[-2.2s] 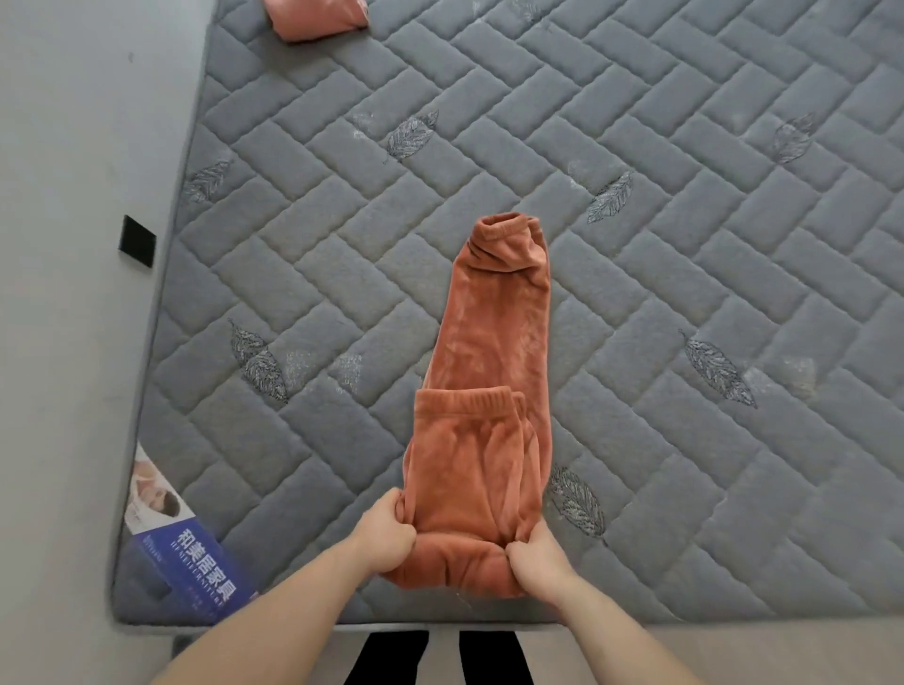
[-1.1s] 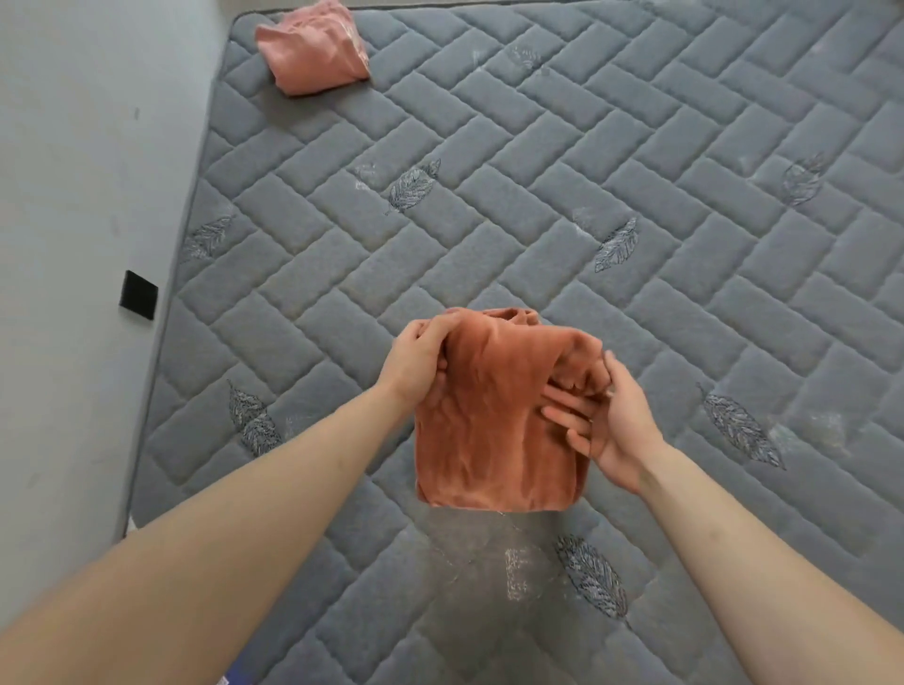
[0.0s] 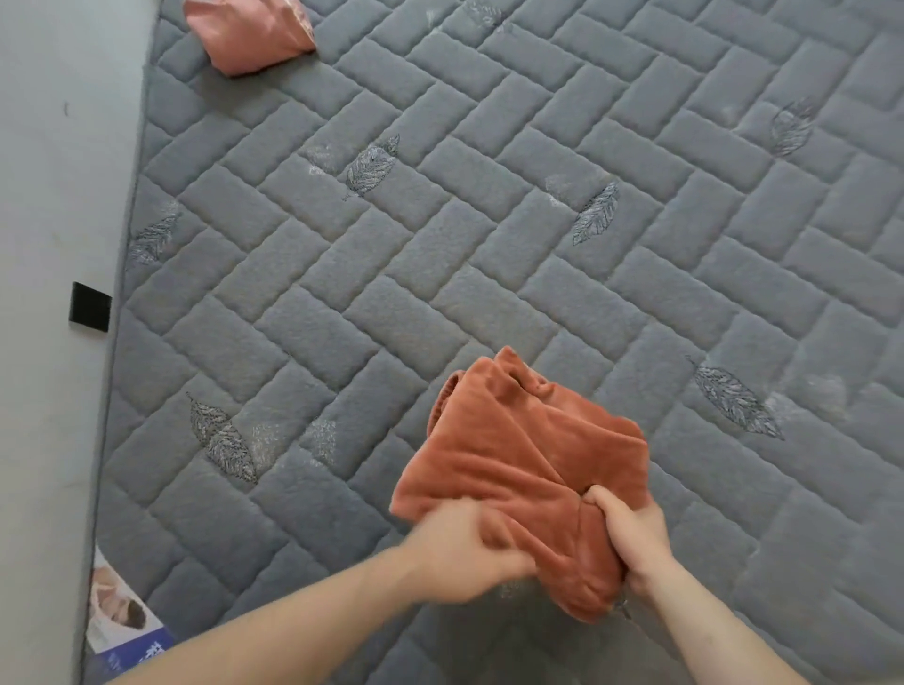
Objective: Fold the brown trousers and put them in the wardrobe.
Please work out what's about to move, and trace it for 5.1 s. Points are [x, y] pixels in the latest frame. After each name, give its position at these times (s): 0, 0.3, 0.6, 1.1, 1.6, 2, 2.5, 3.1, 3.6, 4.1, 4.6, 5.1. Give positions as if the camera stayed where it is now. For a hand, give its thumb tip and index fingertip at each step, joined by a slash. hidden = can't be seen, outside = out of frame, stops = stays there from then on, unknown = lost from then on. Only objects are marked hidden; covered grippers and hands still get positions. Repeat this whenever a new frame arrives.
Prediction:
brown fleece trousers: [525, 473] [529, 487] [538, 545] [546, 576] outside hidden hidden hidden hidden hidden hidden hidden
left hand: [531, 557]/[506, 567] [505, 459]/[432, 400] [494, 511]/[490, 508] [491, 545]/[462, 508] outside unknown
right hand: [585, 496]/[591, 491] [583, 510]/[593, 503] [605, 559]/[594, 542] [579, 601]/[618, 542] outside unknown

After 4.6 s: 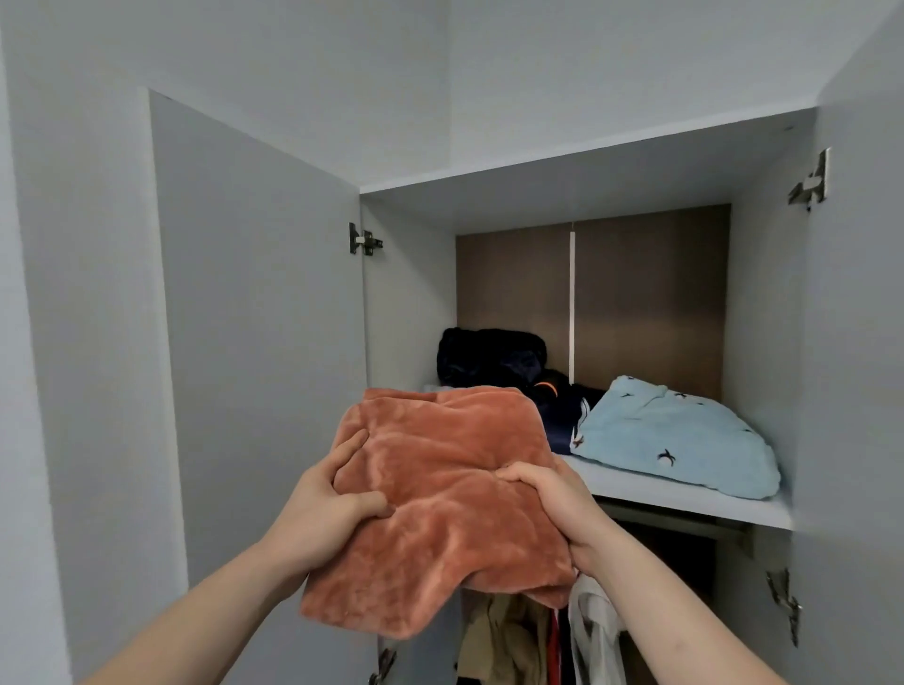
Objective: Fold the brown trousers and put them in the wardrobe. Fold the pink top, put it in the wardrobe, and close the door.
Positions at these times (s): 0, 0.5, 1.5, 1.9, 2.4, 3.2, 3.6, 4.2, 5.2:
brown fleece trousers: [441, 501] [503, 405] [629, 369] [642, 367] [620, 379] [655, 378] [636, 372] [630, 373] hidden
left hand: [390, 508]/[376, 427] [467, 410]/[458, 365] [596, 359]/[596, 347] [611, 353]/[608, 339] [601, 357]/[591, 345] [631, 376]/[622, 375] [613, 370]/[603, 347] [486, 427]/[496, 403] unknown
right hand: [494, 474]/[507, 456] [538, 395]/[550, 388] [665, 357]/[675, 362] [685, 361]/[698, 361] [666, 374]/[683, 358] [666, 402]/[690, 397] [659, 386]/[683, 372] [539, 426]/[540, 400] outside

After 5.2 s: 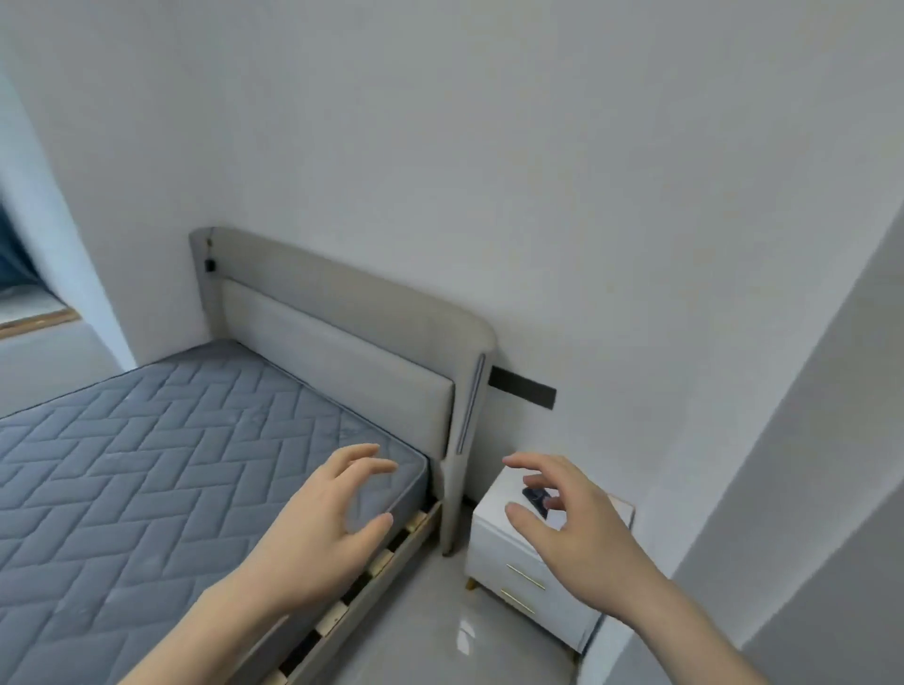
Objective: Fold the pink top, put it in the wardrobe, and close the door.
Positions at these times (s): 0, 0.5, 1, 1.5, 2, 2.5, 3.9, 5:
left hand: [392, 513]/[401, 468] outside outside outside outside outside outside outside
right hand: [512, 503]/[505, 461] outside outside outside outside outside outside outside

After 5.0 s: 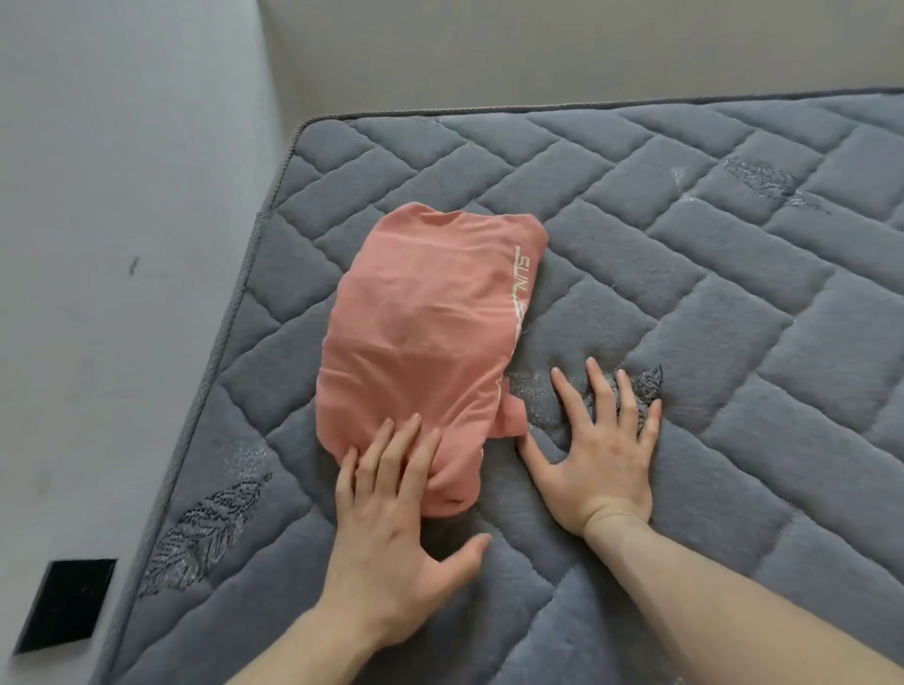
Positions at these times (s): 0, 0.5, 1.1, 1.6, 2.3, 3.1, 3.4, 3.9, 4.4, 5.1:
pink long-sleeved top: [428, 346] [426, 336] [453, 456] hidden hidden hidden hidden hidden hidden hidden
left hand: [475, 531]/[440, 433] [434, 473]/[426, 427] outside/[441, 644] unknown
right hand: [522, 426]/[558, 371] [500, 448]/[497, 393] outside/[547, 639] unknown

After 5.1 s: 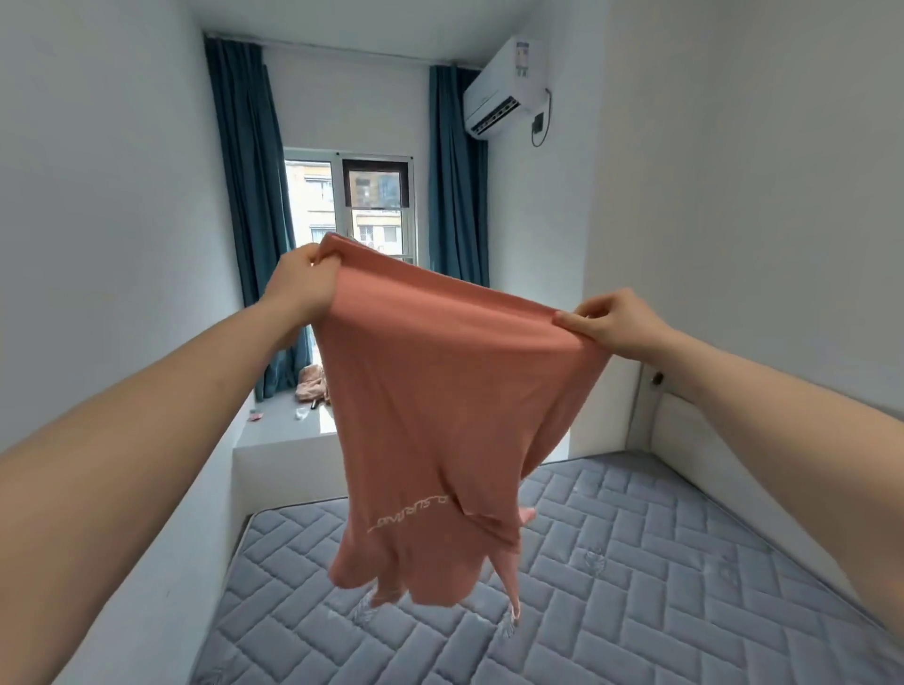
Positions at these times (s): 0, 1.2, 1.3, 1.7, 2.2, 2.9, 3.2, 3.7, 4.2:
pink long-sleeved top: [441, 417] outside outside [429, 670] outside outside outside outside outside
left hand: [333, 248]/[341, 272] [361, 679]/[389, 645] [370, 656]/[383, 666] [364, 531]/[355, 524] [267, 518]/[285, 534] outside outside [254, 524]/[280, 522] [329, 563]/[303, 591]
right hand: [550, 313]/[563, 330] [434, 471]/[403, 482] [459, 465]/[426, 472] [547, 479]/[520, 478] [558, 533]/[551, 553] [386, 519]/[369, 548] [365, 517]/[344, 529] [522, 548]/[521, 564] [362, 660]/[382, 683]

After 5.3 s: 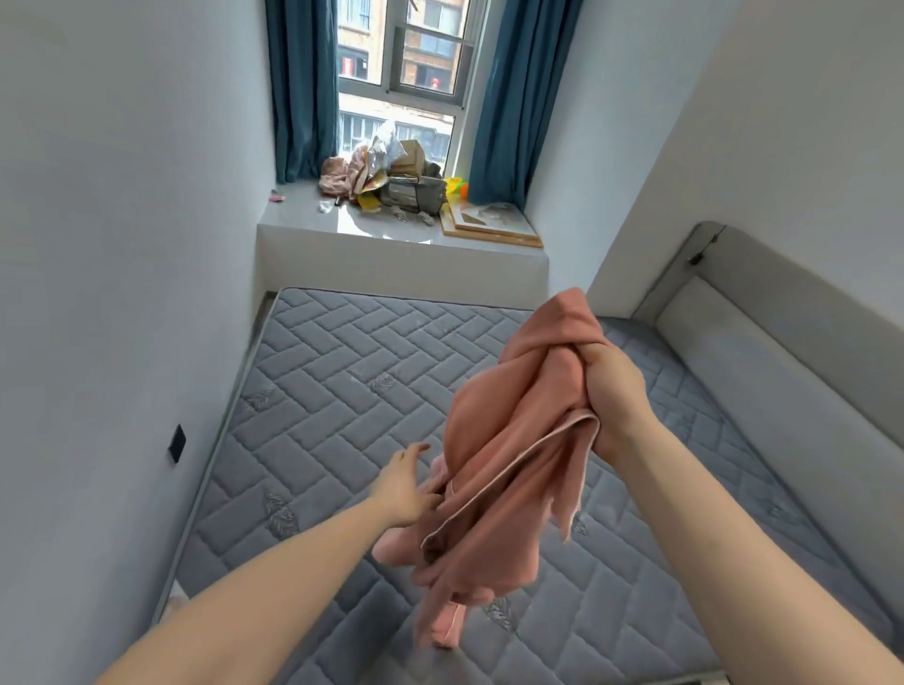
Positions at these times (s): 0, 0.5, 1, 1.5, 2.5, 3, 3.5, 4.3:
pink long-sleeved top: [501, 459] [512, 480] [522, 451] [419, 498] [402, 455] [437, 475] [495, 467] [421, 510]
left hand: [442, 494]/[430, 458] [453, 516]/[454, 511] [440, 490]/[450, 496] [478, 411]/[468, 420] [470, 338]/[464, 349] [352, 339]/[345, 337] [346, 424]/[350, 390] [322, 492]/[309, 498]
right hand: [559, 342]/[547, 339] [554, 331]/[543, 330] [587, 307]/[570, 306] [459, 541]/[486, 483] [411, 546]/[445, 490] [515, 495]/[521, 487] [683, 371]/[667, 395] [472, 395]/[481, 411]

